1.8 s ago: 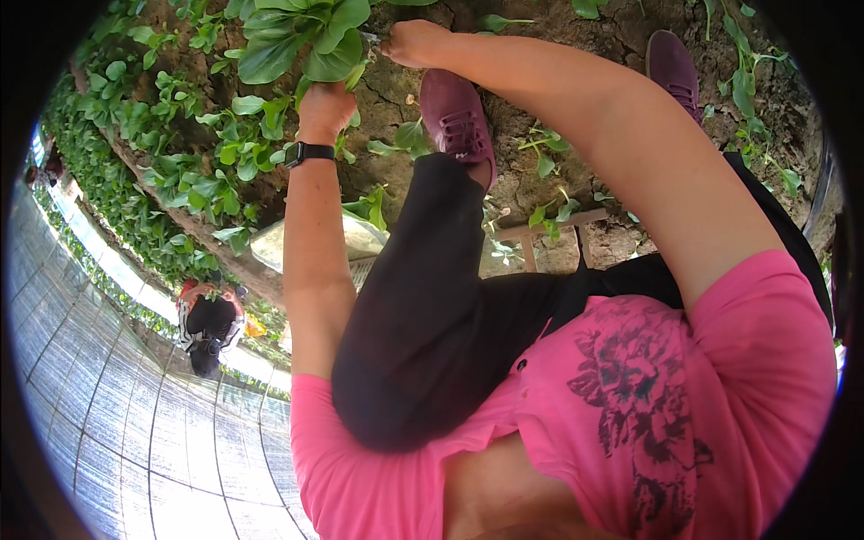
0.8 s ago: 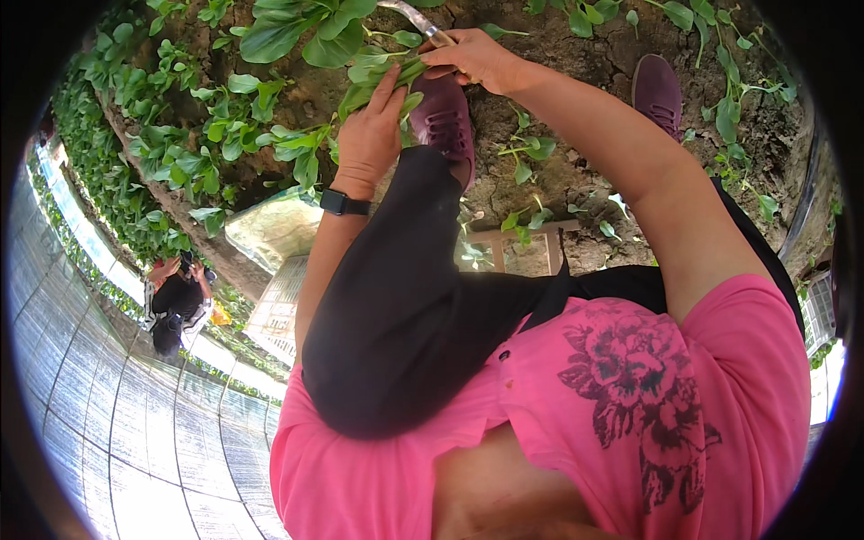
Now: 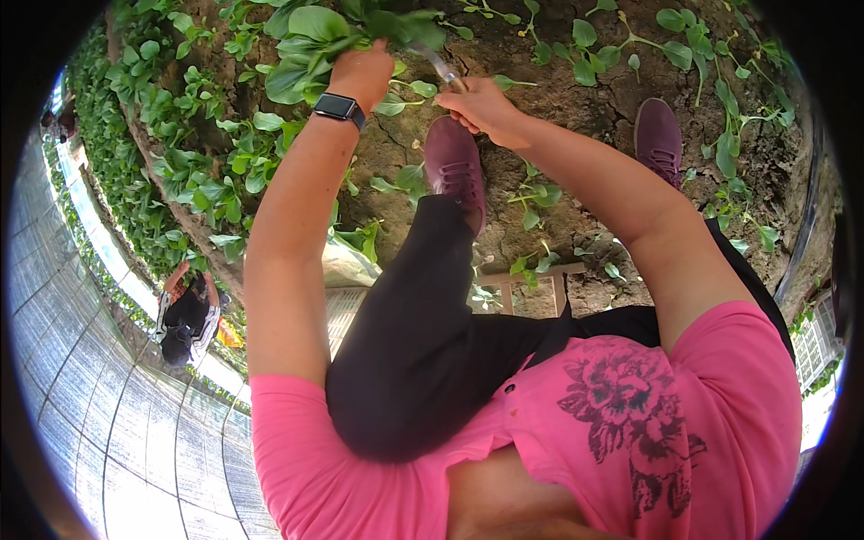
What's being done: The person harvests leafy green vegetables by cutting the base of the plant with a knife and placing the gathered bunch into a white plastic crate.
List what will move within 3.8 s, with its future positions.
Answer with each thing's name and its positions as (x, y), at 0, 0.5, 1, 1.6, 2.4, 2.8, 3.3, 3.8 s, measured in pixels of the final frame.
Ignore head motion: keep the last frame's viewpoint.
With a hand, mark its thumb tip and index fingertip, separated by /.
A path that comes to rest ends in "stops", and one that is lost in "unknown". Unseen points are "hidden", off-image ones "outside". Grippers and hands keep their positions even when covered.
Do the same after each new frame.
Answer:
curved knife with wooden handle: (444, 70) (426, 58) (455, 45) (403, 47) (391, 62) (437, 31) outside (435, 23)
large bunch of bok choy: (391, 30) (351, 64) (368, 40) (334, 63) (340, 70) (353, 73) (427, 119) (441, 106)
left hand: (369, 74)/(375, 67) (364, 87)/(383, 60) (394, 53)/(398, 49) (350, 85)/(356, 59) (360, 76)/(364, 57) (384, 91)/(389, 59) (430, 124)/(433, 95) (467, 92)/(442, 58)
right hand: (438, 100)/(449, 106) (420, 74)/(428, 83) (449, 66)/(457, 73) (405, 63)/(414, 79) (385, 71)/(386, 89) (422, 44)/(423, 56) (469, 24)/(462, 14) (440, 54)/(445, 50)

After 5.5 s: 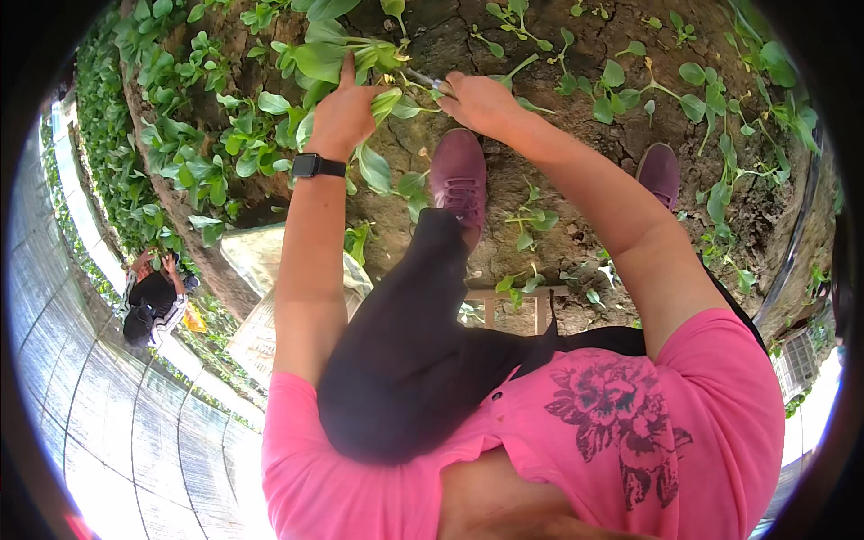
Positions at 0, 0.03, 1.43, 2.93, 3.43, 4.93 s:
curved knife with wooden handle: (429, 82) (428, 75) (411, 72) (454, 12) (432, 17) outside
large bunch of bok choy: (354, 119) (355, 116) (354, 110) (336, 144) (406, 122) (316, 20)
left hand: (361, 107)/(386, 84) (360, 105)/(385, 81) (364, 106)/(363, 92) (350, 117)/(349, 76) (414, 95)/(429, 73) (329, 20)/outside
right hand: (442, 98)/(455, 91) (439, 95)/(452, 87) (407, 86)/(423, 88) (431, 51)/(442, 37) (427, 62)/(430, 63) outside/(409, 9)

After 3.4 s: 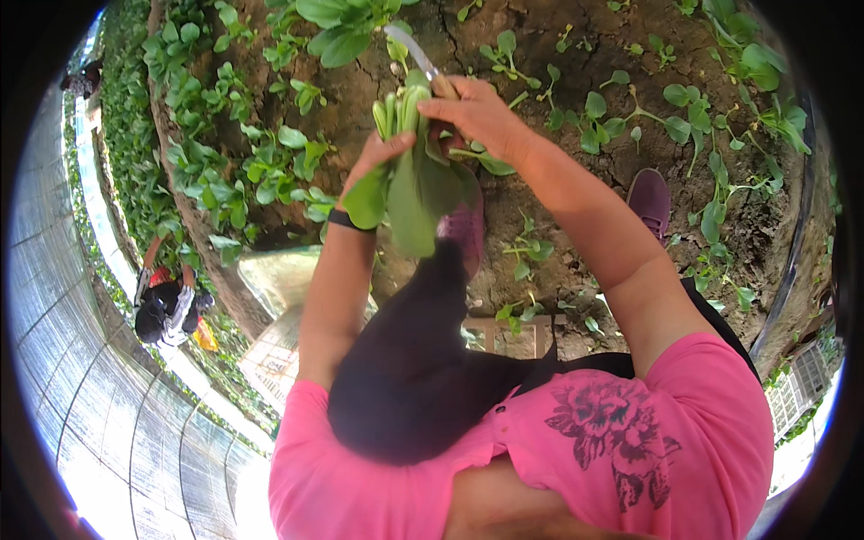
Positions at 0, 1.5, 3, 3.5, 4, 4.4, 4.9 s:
curved knife with wooden handle: (425, 65) (405, 30) (446, 43) (420, 55) (467, 19) (473, 4) outside
large bunch of bok choy: (405, 159) (332, 61) (394, 193) (389, 144) (390, 84) (400, 34) (337, 12)
left hand: (410, 136)/(426, 115) (342, 62)/(357, 40) (397, 189)/(393, 143) (401, 141)/(397, 105) (410, 85)/(416, 66) (399, 28)/(417, 10) (339, 5)/outside
right hand: (421, 106)/(425, 106) (403, 36)/(414, 52) (429, 79)/(435, 68) (417, 95)/(417, 93) (453, 51)/(457, 51) (463, 29)/(474, 36) outside/(407, 17)

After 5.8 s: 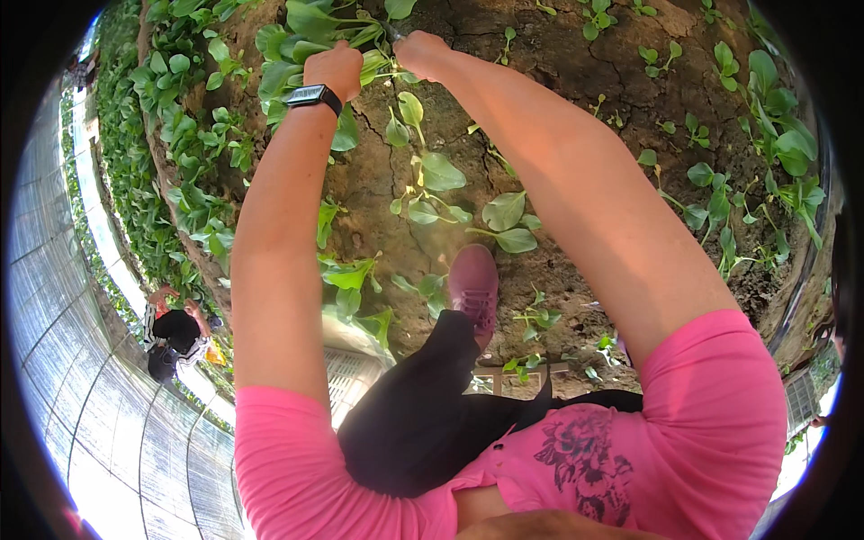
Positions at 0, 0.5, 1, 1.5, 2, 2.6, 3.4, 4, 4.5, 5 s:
curved knife with wooden handle: (396, 35) (444, 33) (301, 237) (238, 433) (262, 437) (290, 430) (326, 236) hidden hidden (471, 252)
large bunch of bok choy: (344, 78) (336, 114) (360, 343) (308, 435) (326, 442) (331, 432) (319, 465) (347, 420) (345, 396) (345, 396)
left hand: (346, 74)/(351, 64) (347, 120)/(338, 79) (372, 335)/(338, 308) (292, 429)/(272, 405) (310, 444)/(291, 412) (312, 425)/(303, 408) (299, 466)/(301, 466) (340, 382)/(331, 389) (340, 378)/(340, 388) (334, 393)/(328, 389)
right hand: (407, 44)/(415, 64) (432, 73)/(436, 59) (316, 290)/(335, 254) (262, 437)/(265, 430) (279, 443)/(286, 432) (313, 439)/(308, 427) (374, 250)/(381, 246) unknown

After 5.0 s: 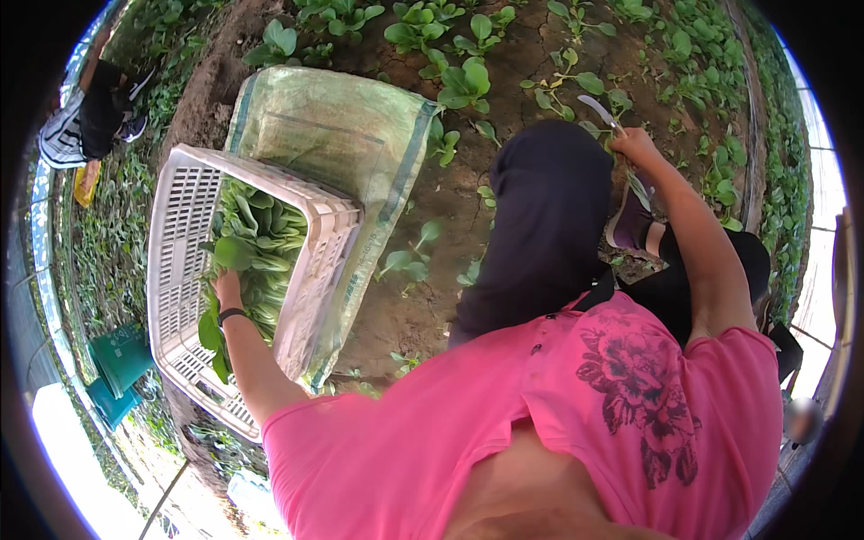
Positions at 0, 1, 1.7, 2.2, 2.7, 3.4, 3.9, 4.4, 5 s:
curved knife with wooden handle: (605, 115) (501, 106) (492, 111) (516, 81) (526, 64) (497, 74) (494, 82) (505, 55) (506, 36)
small bunch of bok choy: (466, 84) (466, 84) (470, 86) (511, 78) (538, 66) (473, 55) (464, 66) (506, 63) (488, 49)
left hand: (231, 267)/(222, 260) (469, 123)/(465, 116) (469, 123)/(460, 118) (495, 111)/(488, 110) (524, 89)/(514, 77) (471, 73)/(471, 66) (463, 81)/(462, 66) (499, 83)/(498, 78) (479, 62)/(476, 58)
right hand: (612, 143)/(618, 150) (505, 113)/(506, 125) (497, 119)/(502, 132) (519, 102)/(515, 102) (529, 83)/(526, 84) (494, 83)/(495, 90) (495, 89)/(499, 99) (509, 73)/(506, 75) (500, 50)/(504, 54)

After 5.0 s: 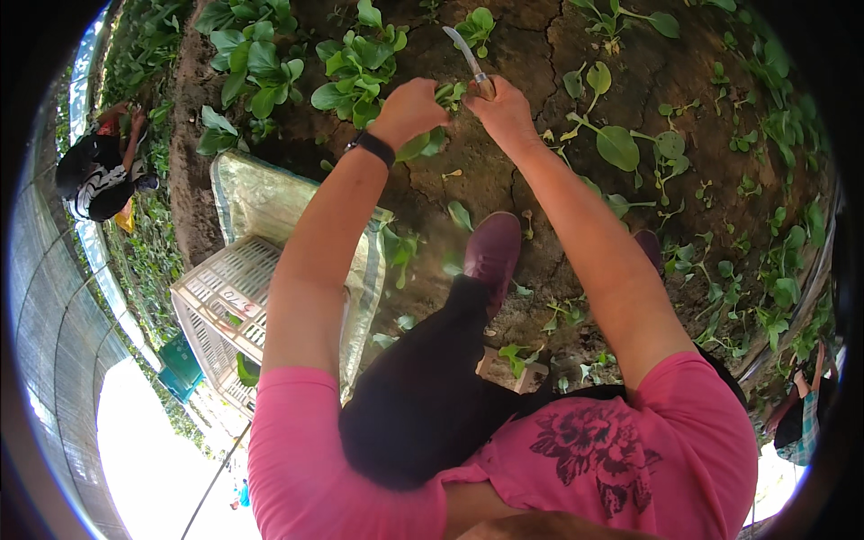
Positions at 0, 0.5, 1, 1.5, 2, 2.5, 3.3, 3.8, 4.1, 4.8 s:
curved knife with wooden handle: (474, 65) (415, 50) (411, 72) (460, 70) (432, 99) (403, 102) (391, 98) (398, 102) (420, 102) (462, 94)
small bunch of bok choy: (429, 121) (386, 112) (385, 114) (421, 144) (403, 127) (372, 147) (368, 150) (367, 147) (397, 165) (438, 135)
left hand: (438, 116)/(437, 103) (375, 86)/(376, 74) (375, 93)/(376, 72) (434, 159)/(437, 127) (414, 134)/(416, 110) (367, 144)/(367, 113) (366, 144)/(363, 129) (365, 154)/(356, 132) (399, 193)/(398, 156) (462, 142)/(442, 106)
right hand: (464, 96)/(475, 94) (409, 62)/(422, 71) (410, 84)/(422, 92) (458, 105)/(460, 101) (433, 124)/(443, 123) (408, 109)/(424, 120) (395, 110)/(409, 113) (403, 122)/(417, 127) (421, 133)/(421, 126) (460, 125)/(457, 122)

